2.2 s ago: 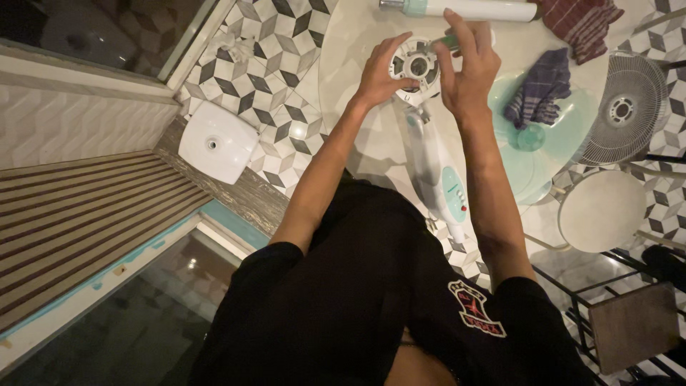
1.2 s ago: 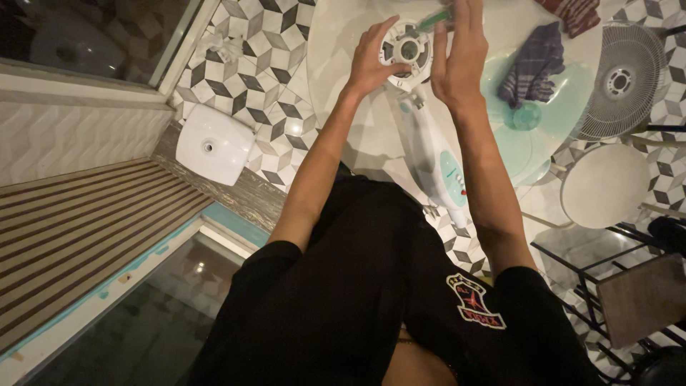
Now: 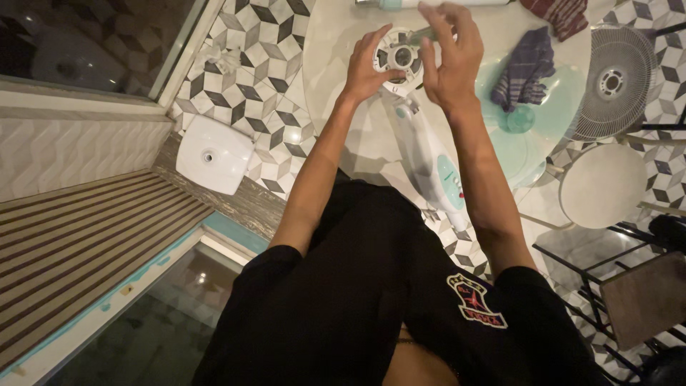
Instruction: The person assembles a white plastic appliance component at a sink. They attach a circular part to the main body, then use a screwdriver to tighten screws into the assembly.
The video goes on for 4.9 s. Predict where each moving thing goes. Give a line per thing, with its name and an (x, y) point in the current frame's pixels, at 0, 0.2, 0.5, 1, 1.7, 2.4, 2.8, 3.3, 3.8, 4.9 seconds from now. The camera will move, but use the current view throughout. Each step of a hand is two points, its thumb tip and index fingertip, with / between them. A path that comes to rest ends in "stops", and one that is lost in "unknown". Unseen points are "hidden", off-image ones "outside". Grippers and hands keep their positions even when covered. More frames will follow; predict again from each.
white fan motor housing with control column: (402, 61) (402, 61) (403, 61) (403, 63) (402, 62) (402, 61) (402, 63) (400, 63) (400, 64) (393, 77)
green-handled screwdriver: (427, 29) (423, 25) (424, 30) (423, 28) (425, 26) (427, 26) (426, 27) (427, 26) (428, 32) (435, 46)
left hand: (403, 76)/(389, 24) (402, 77)/(389, 26) (403, 77)/(389, 25) (403, 77)/(390, 27) (404, 78)/(390, 26) (403, 78)/(390, 26) (401, 78)/(389, 28) (401, 78)/(387, 27) (400, 79)/(387, 28) (391, 93)/(377, 51)
right hand: (423, 38)/(424, 5) (430, 30)/outside (429, 28)/(429, 7) (425, 26)/(435, 6) (430, 34)/(435, 7) (420, 31)/(427, 10) (412, 30)/(423, 13) (413, 35)/(422, 19) (418, 38)/(425, 24) (447, 33)/(459, 26)

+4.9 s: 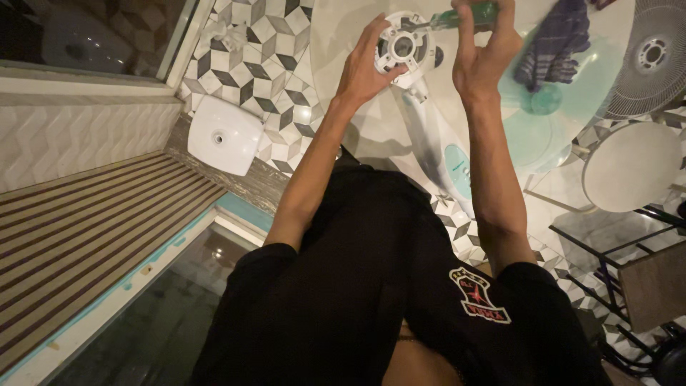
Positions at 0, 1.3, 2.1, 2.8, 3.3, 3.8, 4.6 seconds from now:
white fan motor housing with control column: (404, 53) (408, 53) (408, 55) (406, 51) (405, 41) (412, 69) (397, 121)
green-handled screwdriver: (450, 18) (448, 106) (447, 102) (498, 100) (508, 96) (472, 97) (450, 114)
left hand: (402, 70)/(387, 25) (403, 66)/(397, 11) (404, 73)/(410, 32) (403, 62)/(405, 25) (403, 41)/(393, 14) (410, 79)/(411, 45) (392, 137)/(405, 89)
right hand: (464, 3)/outside (405, 105)/(429, 87) (410, 105)/(434, 91) (491, 103)/(505, 82) (508, 93)/(536, 77) (474, 91)/(494, 82) (452, 103)/(468, 97)

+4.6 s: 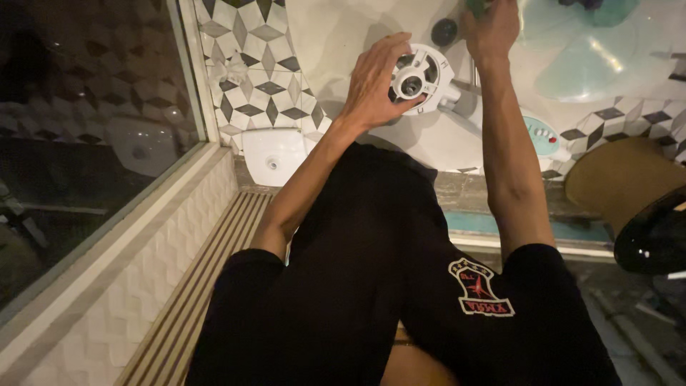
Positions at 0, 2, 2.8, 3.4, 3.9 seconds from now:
white fan motor housing with control column: (418, 83) (399, 28) (392, 41) (391, 40) (397, 41)
green-handled screwdriver: (474, 24) (446, 11) stops
left hand: (420, 100)/(410, 47) (398, 49)/outside (394, 54)/outside (391, 57)/(390, 7) (380, 60)/(402, 21)
right hand: (471, 14)/outside outside (456, 34)/(461, 33) (457, 33)/(462, 32) (468, 37)/(470, 37)

